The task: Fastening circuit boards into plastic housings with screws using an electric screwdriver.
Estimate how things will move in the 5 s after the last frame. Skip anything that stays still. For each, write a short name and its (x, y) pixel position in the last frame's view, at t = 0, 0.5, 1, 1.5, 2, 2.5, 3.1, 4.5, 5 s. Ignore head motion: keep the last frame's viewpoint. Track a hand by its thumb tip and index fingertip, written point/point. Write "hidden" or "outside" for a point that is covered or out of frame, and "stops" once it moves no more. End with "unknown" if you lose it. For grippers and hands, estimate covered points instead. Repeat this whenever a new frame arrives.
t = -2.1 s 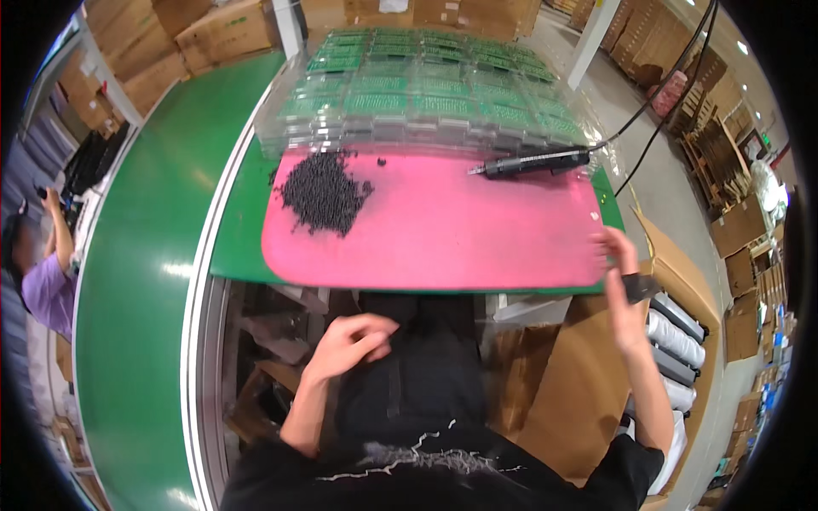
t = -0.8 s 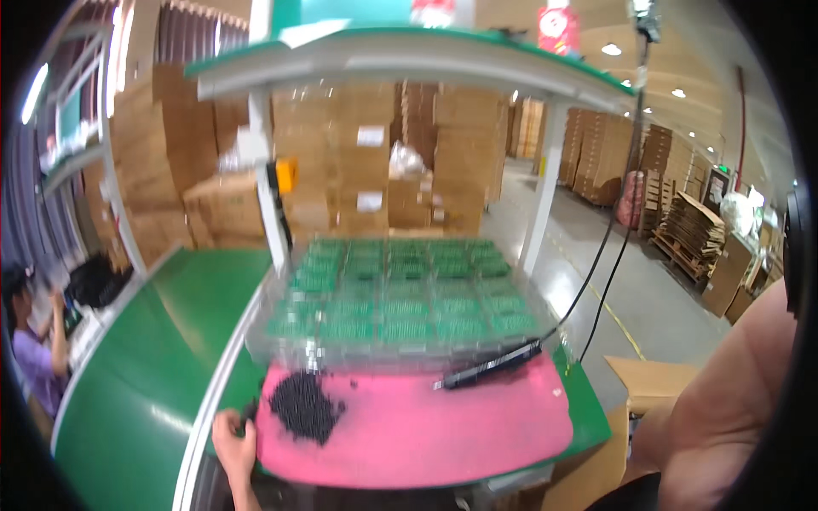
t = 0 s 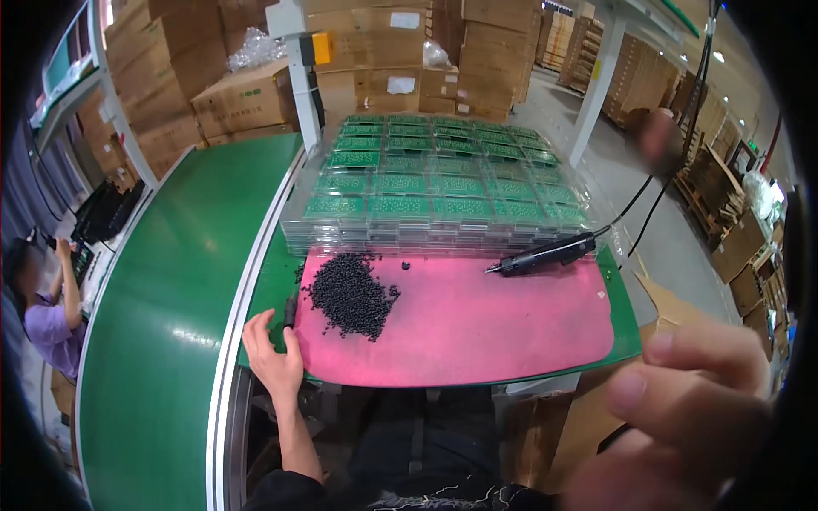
black plastic housing: hidden hidden (651, 412) (690, 427) (573, 329) (484, 336) (468, 356) stops
green circuit board: (456, 166) (456, 166) (456, 166) (456, 166) (456, 166) (456, 166) (463, 157) (484, 337) (477, 324)
left hand: (284, 332)/(269, 314) (289, 345)/(282, 328) (394, 356)/(399, 340) (442, 399)/(448, 386) (434, 362)/(433, 324) (436, 293)/(429, 286) (430, 269)/(425, 246) (444, 359)/(454, 313) (437, 352)/(449, 308)
right hand: outside/(651, 389) (681, 325)/(685, 311) (670, 402)/(687, 415) (722, 394)/(726, 398) (629, 289)/(630, 284) (479, 190)/(478, 165) (480, 171)/(475, 149) (520, 363)/(523, 318) (513, 345)/(510, 308)

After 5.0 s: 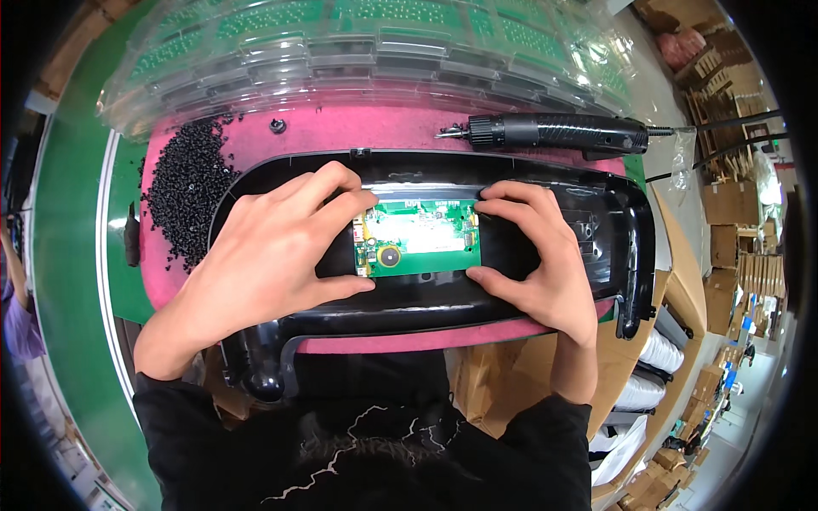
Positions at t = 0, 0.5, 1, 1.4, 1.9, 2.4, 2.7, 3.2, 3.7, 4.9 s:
black electric screwdriver: (552, 133) (552, 133) (552, 133) (565, 91) (546, 112) (518, 195) (531, 201) (550, 244) (598, 239) (591, 184)
left hand: (346, 277)/(366, 202) (346, 277)/(366, 199) (281, 161)/(279, 123) (245, 167)/(244, 152) (324, 179)/(336, 133) (350, 225)/(354, 180) (350, 229)/(354, 187) (338, 237)/(345, 222) (347, 235)/(337, 229) (338, 257)/(374, 238)
right hand: (480, 272)/(485, 209) (480, 270)/(483, 211) (620, 180)/(649, 138) (645, 91)/(695, 89) (697, 118)/(639, 32) (685, 219)/(636, 81) (675, 225)/(631, 82) (679, 297)/(641, 80) (731, 231)/(652, 156) (618, 150)/(547, 101)

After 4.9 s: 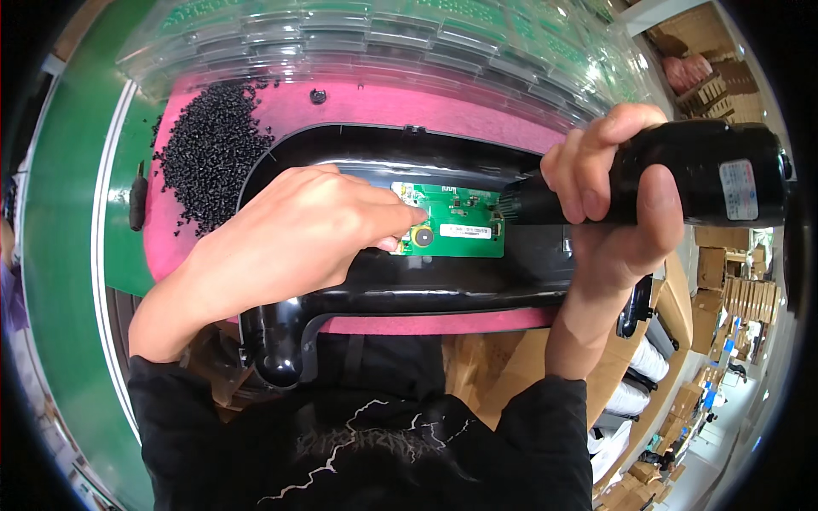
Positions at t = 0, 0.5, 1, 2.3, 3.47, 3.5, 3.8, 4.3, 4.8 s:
black electric screwdriver: (645, 181) (656, 208) (621, 253) (545, 153) (599, 238) (596, 249) (601, 260) (603, 263) (571, 263)
left hand: (370, 238)/(410, 221) (377, 237)/(412, 222) (410, 249)/(411, 231) (389, 217)/(376, 203) (390, 234)/(382, 212) (391, 235)/(382, 212) (405, 233)/(401, 218) (404, 237)/(403, 213) (392, 211)/(381, 196)
right hand: (658, 159)/(601, 112) (700, 210)/(642, 143) (731, 317)/(713, 228) (531, 162)/(488, 86) (651, 239)/(626, 152) (685, 263)/(667, 173) (733, 295)/(724, 226) (655, 296)/(644, 185) (546, 289)/(566, 197)

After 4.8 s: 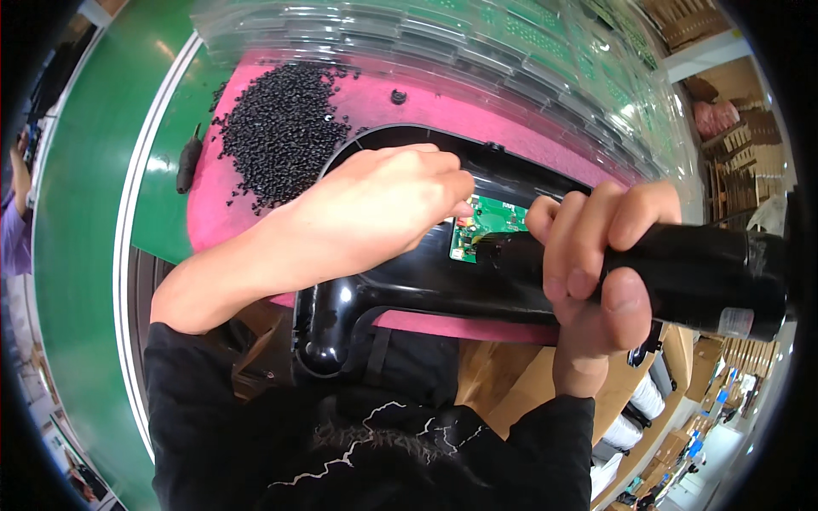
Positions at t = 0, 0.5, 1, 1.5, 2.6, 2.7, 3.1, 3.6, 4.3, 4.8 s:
black plastic housing: (467, 271) (467, 271) (467, 271) (467, 271) (487, 264) (485, 262) (487, 279) (497, 276) (124, 80) (91, 192)
green circuit board: (488, 224) (488, 224) (488, 224) (488, 224) (488, 224) (488, 224) (499, 264) (488, 263) (133, 145) (76, 208)
black electric screwdriver: (633, 271) (633, 248) (640, 264) (662, 284) (671, 274) (672, 264) (663, 240) (608, 174) stops
left hand: (457, 216)/(448, 201) (446, 233)/(458, 214) (455, 250)/(480, 221) (480, 310)/(497, 56) (426, 165)/(456, 130) (426, 173)/(461, 130) (433, 193)/(452, 160) (424, 186)/(413, 171) (95, 234)/(97, 206) (64, 264)/(69, 235)
right hand: (620, 285)/(628, 223) (569, 313)/(588, 226) (711, 296)/(693, 243) (757, 373)/(763, 275) (716, 384)/(718, 282) (730, 368)/(723, 264) (756, 231)/(731, 183) (703, 175)/(752, 207) (645, 412)/(657, 419) (669, 345)/(669, 350)

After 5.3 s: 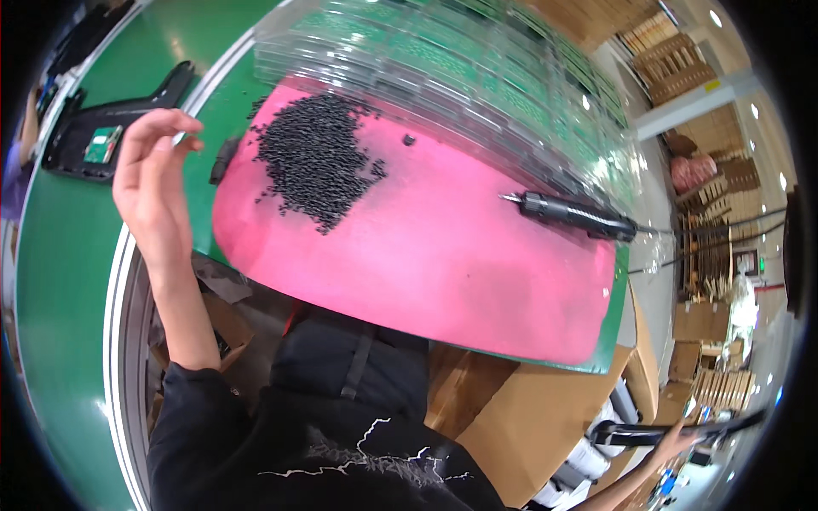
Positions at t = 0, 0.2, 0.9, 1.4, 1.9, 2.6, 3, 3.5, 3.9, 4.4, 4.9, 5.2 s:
black electric screwdriver: (575, 215) (575, 215) (575, 215) (575, 215) (575, 215) (575, 215) (575, 215) (575, 215) (575, 215) (575, 215) (575, 215) (583, 154)
black plastic housing: (665, 433) (706, 328) (481, 278) (467, 276) (427, 240) stops
green circuit board: hidden hidden hidden (586, 71) (536, 169) (506, 228) (483, 242) (470, 206) (465, 198) (468, 207) (460, 188) (460, 188)
left hand: (162, 140)/(173, 114) (355, 155)/(382, 129) (448, 198)/(444, 183) (437, 190)/(442, 176) (457, 196)/(501, 114) (448, 245)/(478, 184) (418, 274)/(452, 210) (402, 233)/(436, 176) (396, 227)/(432, 169) (414, 237)/(438, 183) (348, 121)/(362, 103) (353, 119)/(363, 109)
right hand: (684, 418)/(693, 427) (668, 398)/(675, 394) (606, 117)/(605, 100) (600, 101)/(601, 78) (575, 175)/(567, 144) (507, 303)/(542, 231) (497, 304)/(524, 261) (484, 267)/(511, 222) (483, 262)/(508, 214) (490, 270)/(519, 222) (617, 225)/(640, 199) (632, 163)/(682, 168)

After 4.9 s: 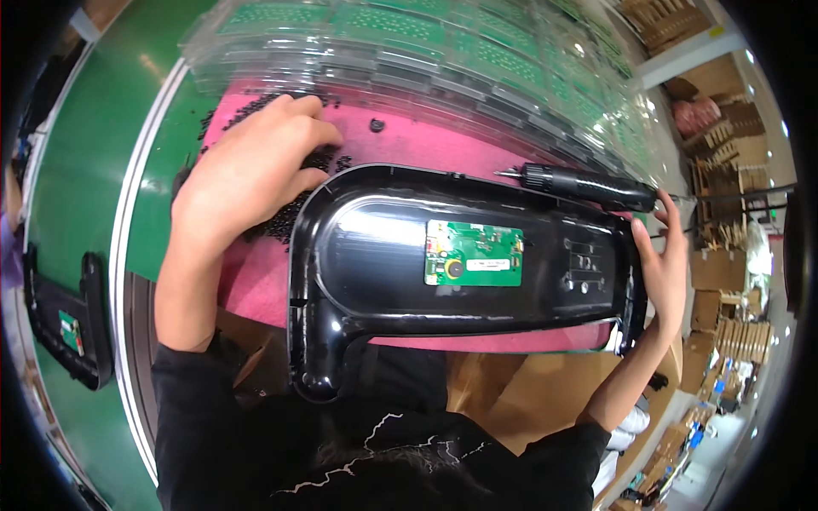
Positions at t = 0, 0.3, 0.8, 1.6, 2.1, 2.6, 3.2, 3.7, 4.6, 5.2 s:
black electric screwdriver: (588, 187) (608, 159) (609, 166) (603, 219) (621, 209) (621, 190) (606, 150) (574, 187) (539, 200) (535, 191)
left hand: (317, 162)/(329, 134) (323, 154)/(332, 139) (419, 153)/(425, 139) (421, 208)/(438, 182) (397, 257)/(443, 207) (385, 267)/(421, 237) (372, 250)/(408, 225) (396, 244)/(415, 204) (387, 254)/(383, 232) (390, 196)/(389, 178)
right hand: (639, 223)/(663, 191) (664, 169)/(715, 173) (676, 168)/(651, 111) (691, 295)/(692, 163) (736, 290)/(711, 187) (698, 190)/(649, 146) (625, 132)/(578, 102) (688, 187)/(662, 163) (662, 259)/(636, 172) (661, 237)/(650, 181)

